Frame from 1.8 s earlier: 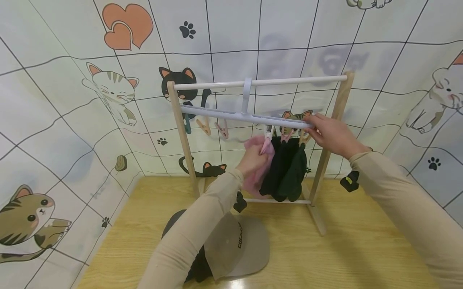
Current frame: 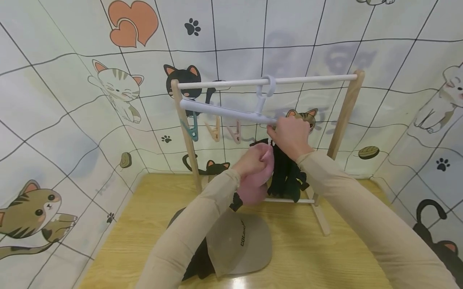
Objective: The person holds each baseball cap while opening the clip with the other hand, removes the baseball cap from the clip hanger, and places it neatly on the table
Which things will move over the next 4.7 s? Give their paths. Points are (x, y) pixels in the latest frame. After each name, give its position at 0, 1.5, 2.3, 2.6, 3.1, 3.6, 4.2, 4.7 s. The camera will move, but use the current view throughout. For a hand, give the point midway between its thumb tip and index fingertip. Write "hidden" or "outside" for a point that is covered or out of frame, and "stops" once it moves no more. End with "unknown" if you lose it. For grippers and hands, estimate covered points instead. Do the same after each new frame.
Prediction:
pink baseball cap: (256, 178) (259, 222) (252, 236) stops
left hand: (269, 160) (262, 194) (237, 219) (234, 219) (233, 219) (226, 213) (237, 188) unknown
right hand: (280, 130) (293, 128) (294, 131) (296, 130) (304, 129) (313, 125) (313, 119) (310, 117)

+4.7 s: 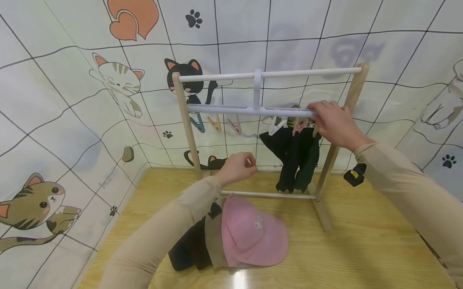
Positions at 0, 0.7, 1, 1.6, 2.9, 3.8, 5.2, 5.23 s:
black baseball cap: (286, 156) (280, 160) (278, 162) (272, 168) (276, 171) (279, 193) (276, 235) (276, 235)
lavender clip hanger: (255, 111) (248, 111) (246, 111) (244, 110) (246, 109) (254, 109) (261, 114) (261, 113)
right hand: (313, 112) (305, 113) (302, 115) (302, 116) (299, 119) (303, 120) (308, 112) (308, 112)

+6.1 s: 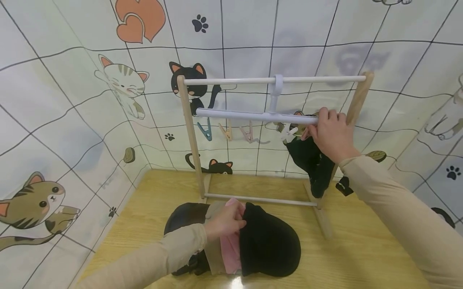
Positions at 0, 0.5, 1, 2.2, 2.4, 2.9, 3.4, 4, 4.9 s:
black baseball cap: (268, 241) (270, 243) (271, 242) (269, 253) stops
dark green baseball cap: (314, 165) (314, 165) (314, 165) (314, 165) (293, 184) (293, 200) (290, 208) (290, 209) (293, 226)
lavender clip hanger: (271, 117) (269, 118) (266, 115) (250, 115) stops
left hand: (247, 220) (245, 221) (243, 213) (289, 179) (302, 178) (297, 175) (296, 179) (296, 180) (303, 191)
right hand: (319, 121) (323, 123) (327, 123) (309, 133) (306, 136) (304, 143) (312, 160) (313, 160) (313, 154)

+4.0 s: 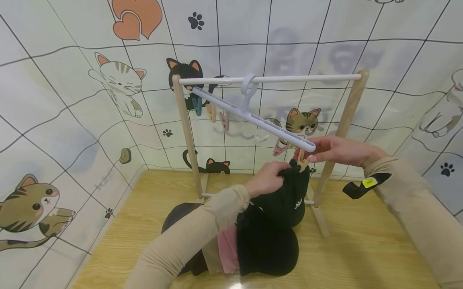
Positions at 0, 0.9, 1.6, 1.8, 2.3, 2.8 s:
dark green baseball cap: (286, 199) (288, 215) (284, 219) (283, 223) (281, 232) (278, 235)
left hand: (292, 175) (298, 185) (289, 189) (286, 195) (275, 212) (258, 222)
right hand: (308, 155) (308, 148) (309, 136) stops

